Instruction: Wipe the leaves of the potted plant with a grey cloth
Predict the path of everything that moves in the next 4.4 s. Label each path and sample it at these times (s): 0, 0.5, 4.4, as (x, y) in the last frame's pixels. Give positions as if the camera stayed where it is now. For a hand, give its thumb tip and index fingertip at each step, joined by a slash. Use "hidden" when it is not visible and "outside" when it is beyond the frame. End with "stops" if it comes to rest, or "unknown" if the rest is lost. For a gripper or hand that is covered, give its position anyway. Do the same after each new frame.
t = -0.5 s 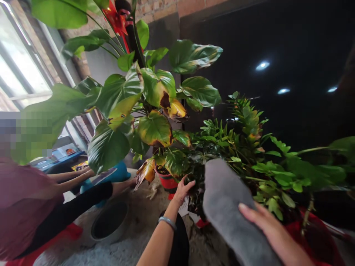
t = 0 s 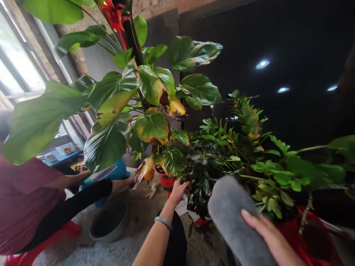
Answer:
grey cloth: (239, 223) (222, 235) (183, 217)
right hand: (244, 213)/(241, 205) (227, 222)/(225, 222) (183, 207)/(179, 202)

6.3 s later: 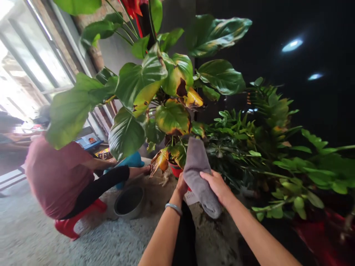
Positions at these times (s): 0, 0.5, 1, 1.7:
grey cloth: (200, 176) (303, 209) (252, 229) (276, 168)
right hand: (199, 177)/(196, 177) (300, 191)/(290, 188) (250, 204)/(242, 206) (269, 175)/(263, 174)

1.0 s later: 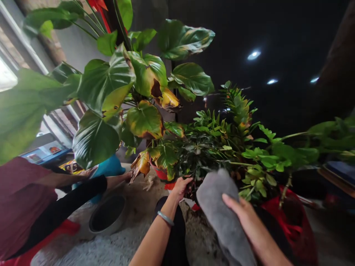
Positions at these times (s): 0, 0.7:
grey cloth: (225, 216) (240, 160)
right hand: (222, 195)/(217, 197) (235, 166)/(232, 167)

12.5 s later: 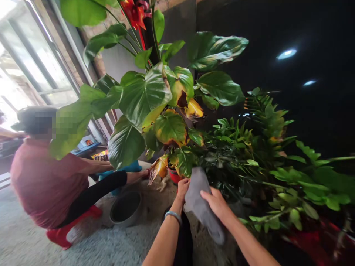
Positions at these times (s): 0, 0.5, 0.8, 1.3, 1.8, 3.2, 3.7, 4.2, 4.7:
grey cloth: (202, 202) (202, 202) (250, 219) (243, 234) (242, 235) (241, 199) (253, 180) (260, 183) (272, 183)
left hand: (196, 180)/(192, 185) (196, 180)/(191, 184) (196, 179)/(191, 179) (211, 188)/(209, 193) (213, 190)/(208, 194) (214, 193)/(211, 194) (214, 193)/(210, 194) (213, 194)/(211, 195) (211, 194)/(208, 194)
right hand: (201, 193)/(197, 192) (202, 198)/(198, 199) (249, 203)/(246, 201) (248, 218)/(244, 218) (244, 222)/(241, 222) (241, 194)/(238, 195) (249, 182)/(247, 183) (252, 187)/(251, 186) (263, 190)/(261, 188)

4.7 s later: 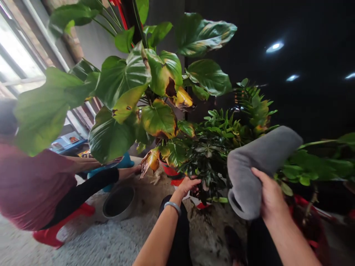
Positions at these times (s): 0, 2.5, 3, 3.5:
grey cloth: (255, 166) (207, 213) (223, 222) (219, 222)
left hand: (202, 182)/(199, 182) (187, 172)/(184, 173) unknown
right hand: (247, 174)/(245, 172) (210, 206)/(204, 198) (226, 199)/(223, 201) (224, 198)/(222, 199)

